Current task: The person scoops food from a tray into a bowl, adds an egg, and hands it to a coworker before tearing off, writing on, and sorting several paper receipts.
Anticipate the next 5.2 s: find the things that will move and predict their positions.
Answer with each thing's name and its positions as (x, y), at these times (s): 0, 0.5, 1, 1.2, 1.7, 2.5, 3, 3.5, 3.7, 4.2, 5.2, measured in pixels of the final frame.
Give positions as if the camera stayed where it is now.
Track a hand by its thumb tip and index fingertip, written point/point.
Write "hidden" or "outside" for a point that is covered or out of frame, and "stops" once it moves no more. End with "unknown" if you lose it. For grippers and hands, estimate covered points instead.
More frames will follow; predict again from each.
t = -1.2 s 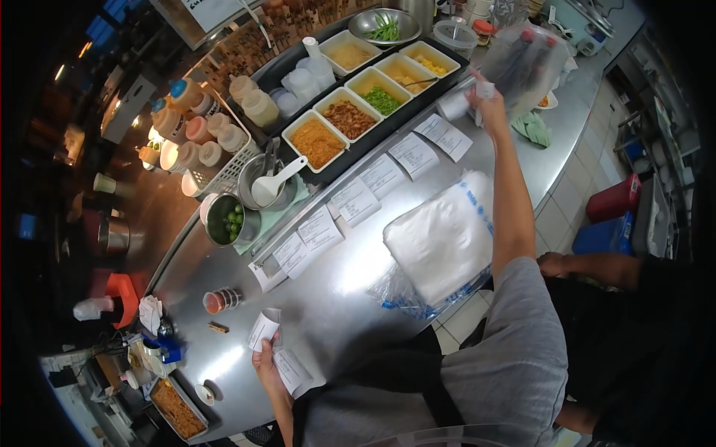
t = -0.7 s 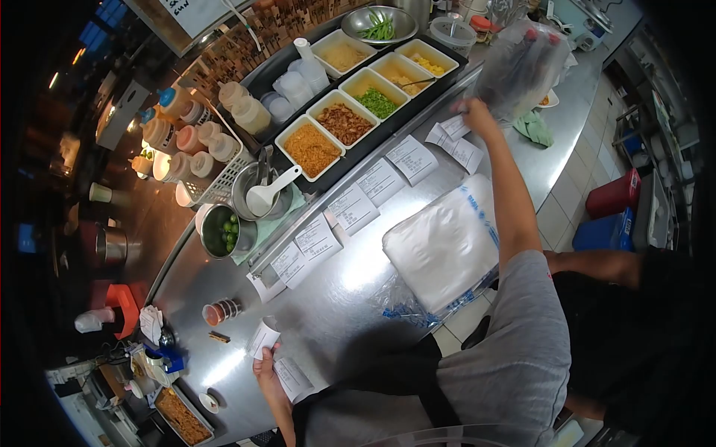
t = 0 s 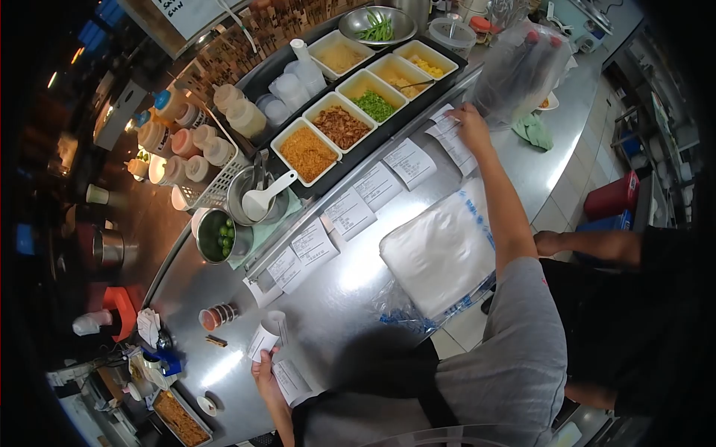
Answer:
curled white receipt: (266, 337) (269, 338) (282, 332) (321, 340) (338, 365) (335, 354) (314, 359) (283, 359) (298, 365) (317, 376) (73, 339)
white paper order slip: hidden hidden hidden hidden outside (566, 321) (583, 289) outside outside hidden hidden
small paper receipt: hidden hidden (421, 216) (380, 325) (393, 320) hidden hidden hidden hidden hidden (317, 354)
left hand: (260, 352)/(268, 345) (265, 351)/(273, 345) (281, 346)/(285, 337) (313, 355)/(316, 346) (332, 378)/(340, 371) (330, 366)/(336, 362) (311, 369)/(320, 360) (272, 372)/(283, 366) (287, 372)/(300, 359) (309, 376)/(316, 360) (83, 350)/(86, 358)
right hand: (463, 126)/(449, 116) (436, 150)/(431, 142) (411, 221)/(398, 215) (356, 296)/(339, 308) (368, 325)/(363, 307) (555, 253)/(556, 244) (570, 256)/(570, 249) (310, 356)/(305, 361) (307, 368)/(308, 369) (321, 377)/(327, 376) (324, 358)/(329, 357)

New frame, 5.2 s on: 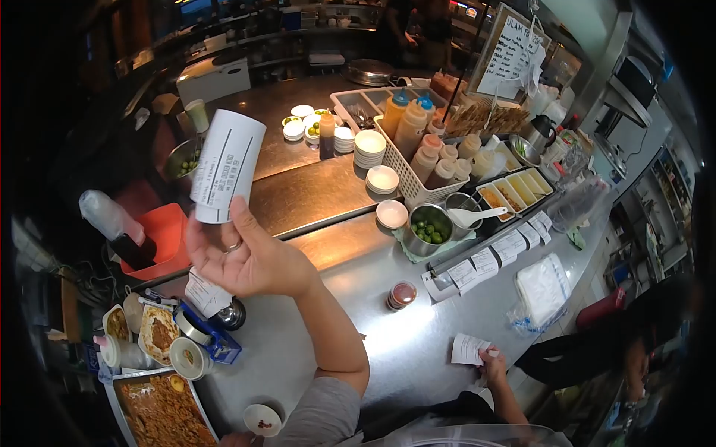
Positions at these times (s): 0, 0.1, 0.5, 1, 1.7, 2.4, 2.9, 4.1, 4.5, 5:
curled white receipt: (227, 165) (228, 157) (248, 184) (272, 183) (471, 334) (451, 345) (457, 350) (446, 337) stops
small paper receipt: (470, 350) (470, 349) (468, 350) (461, 357) (498, 360) (481, 355) (482, 366) (468, 364) stops
left hand: (233, 203)/(194, 226) (247, 199)/(217, 208) (247, 202)/(214, 198) (271, 204)/(257, 197) (466, 340)/(468, 326) (455, 351)/(454, 338) (460, 351)/(459, 338) (442, 338)/(445, 322) (438, 339)/(443, 321) (434, 340)/(440, 321)
right hand: (481, 350)/(484, 350) (481, 350)/(484, 350) (480, 350)/(483, 350) (477, 354)/(482, 354) (495, 329)/(477, 332) (462, 334)/(454, 342) (476, 343)/(464, 345) (455, 344)/(454, 342) stops

